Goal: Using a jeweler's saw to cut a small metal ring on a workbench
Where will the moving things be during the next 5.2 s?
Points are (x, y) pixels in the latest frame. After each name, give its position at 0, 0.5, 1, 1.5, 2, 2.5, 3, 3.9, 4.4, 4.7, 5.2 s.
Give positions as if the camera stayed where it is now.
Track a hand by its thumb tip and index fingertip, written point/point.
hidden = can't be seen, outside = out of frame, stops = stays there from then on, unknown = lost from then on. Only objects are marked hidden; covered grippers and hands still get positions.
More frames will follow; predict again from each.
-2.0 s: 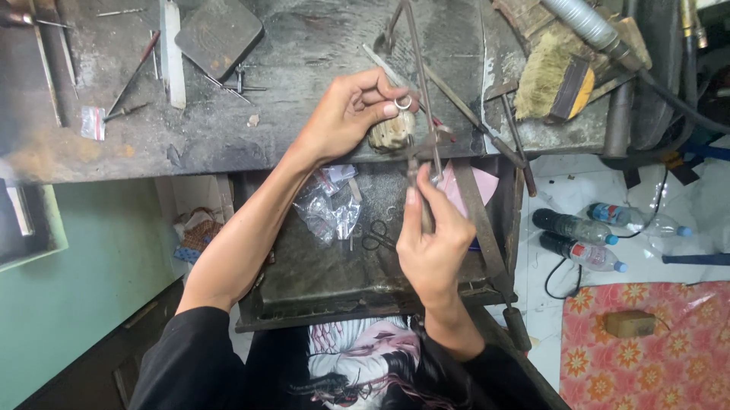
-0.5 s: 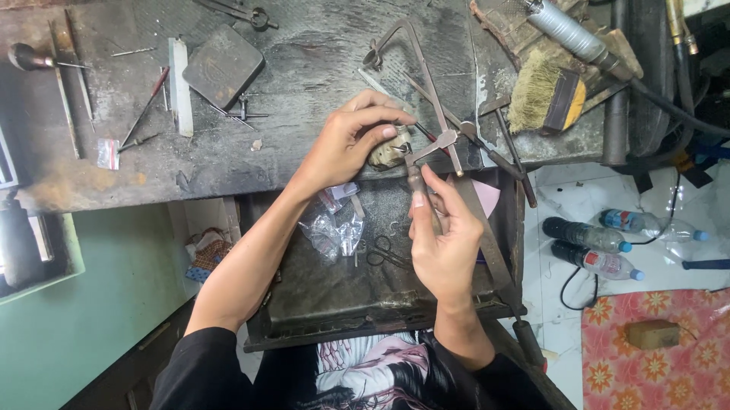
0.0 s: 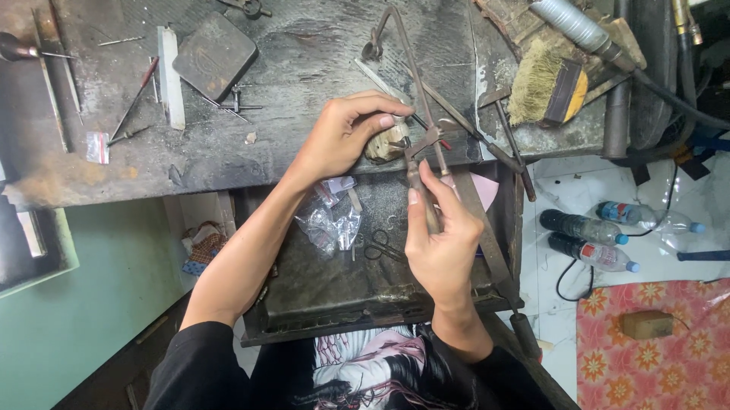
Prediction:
jeweler's saw: (425, 109) (418, 114) (415, 119) (423, 135) (424, 140) (424, 141) (421, 138) (459, 156) (457, 157) (464, 175) (471, 227)
small metal ring: (400, 120) (400, 120) (400, 119) (400, 119) (399, 119) (399, 119) (384, 107) (375, 129) (380, 126) (390, 159) hidden
left hand: (396, 118)/(409, 113) (396, 119)/(407, 113) (397, 119)/(407, 113) (397, 118)/(410, 112) (398, 119)/(411, 112) (398, 118)/(411, 111) (383, 114)/(390, 94) (370, 142)/(364, 128) (370, 140)/(365, 129) (387, 165)/(378, 163) (399, 206)/(382, 205)
right hand: (421, 191)/(422, 165) (419, 202)/(420, 178) (419, 204)/(419, 184) (421, 218)/(421, 199) (422, 224)/(421, 206) (421, 226)/(421, 207) (426, 223)/(429, 206) (428, 242)/(441, 223) (432, 250)/(445, 230) (437, 254)/(448, 236) (427, 230)/(441, 205)

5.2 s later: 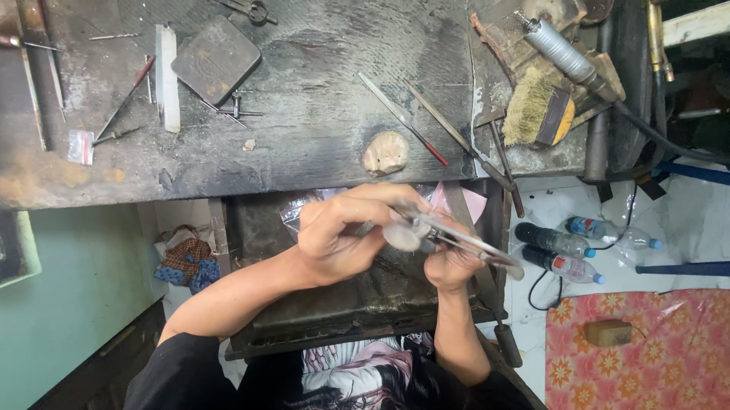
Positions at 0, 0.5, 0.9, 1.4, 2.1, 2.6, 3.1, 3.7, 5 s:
jeweler's saw: (468, 241) (478, 275) (481, 256) (446, 139) (438, 146) (437, 148) (442, 163) (448, 173) (452, 168)
left hand: (418, 224)/(404, 223) (426, 244)/(409, 239) (426, 236)/(407, 227) (404, 128)/(404, 116) (408, 137)/(407, 129) (406, 140)/(400, 138) stops
right hand: (426, 243)/(438, 219) (406, 246)/(432, 213) (414, 242)/(430, 218) (419, 228)/(446, 183) (426, 231)/(432, 198) (432, 227)/(432, 202) (437, 242)/(436, 220) (441, 248)/(440, 224) (448, 248)/(446, 222)

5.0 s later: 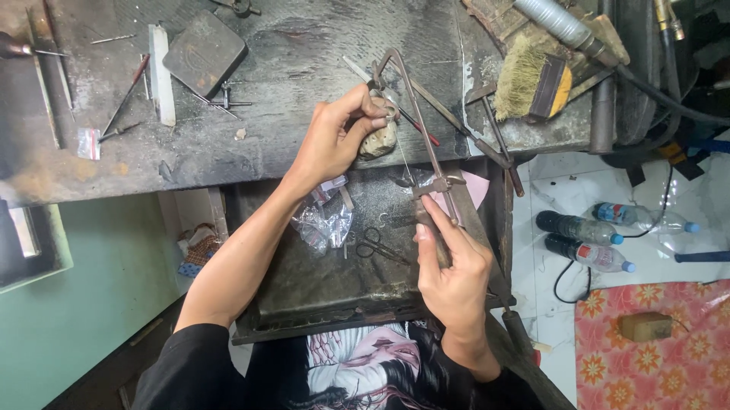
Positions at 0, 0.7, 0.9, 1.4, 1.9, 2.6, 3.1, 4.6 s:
jeweler's saw: (427, 141) (422, 135) (422, 137) (419, 129) (425, 116) (414, 112) (407, 103) (432, 98)
left hand: (386, 119)/(379, 120) (385, 115)/(384, 113) (386, 116)/(385, 113) (385, 113)/(386, 111) (379, 116)/(391, 91) (376, 110)/(390, 91) (381, 114)/(385, 103) (382, 108)/(395, 98)
right hand: (426, 223)/(423, 197) (419, 221)/(417, 195) (419, 220)/(417, 195) (419, 213)/(415, 189) (420, 209)/(416, 182) (414, 202)/(411, 173) (410, 194)/(408, 165) (421, 196)/(414, 167)

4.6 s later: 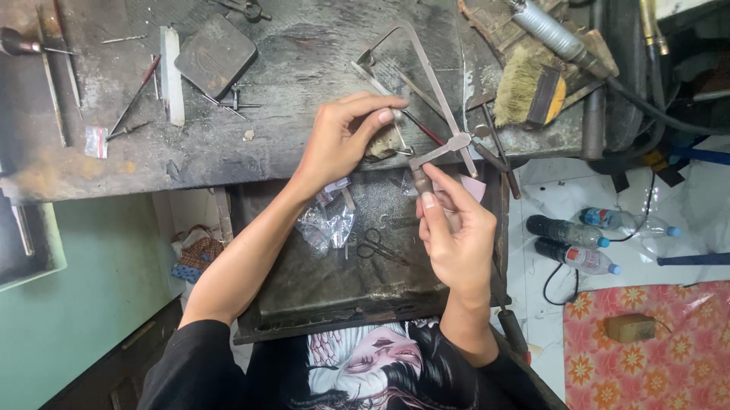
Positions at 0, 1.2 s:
jeweler's saw: (443, 105) (402, 203)
left hand: (395, 113)/(407, 104) (370, 250)/(383, 232)
right hand: (430, 197)/(424, 169) (413, 296)/(407, 262)

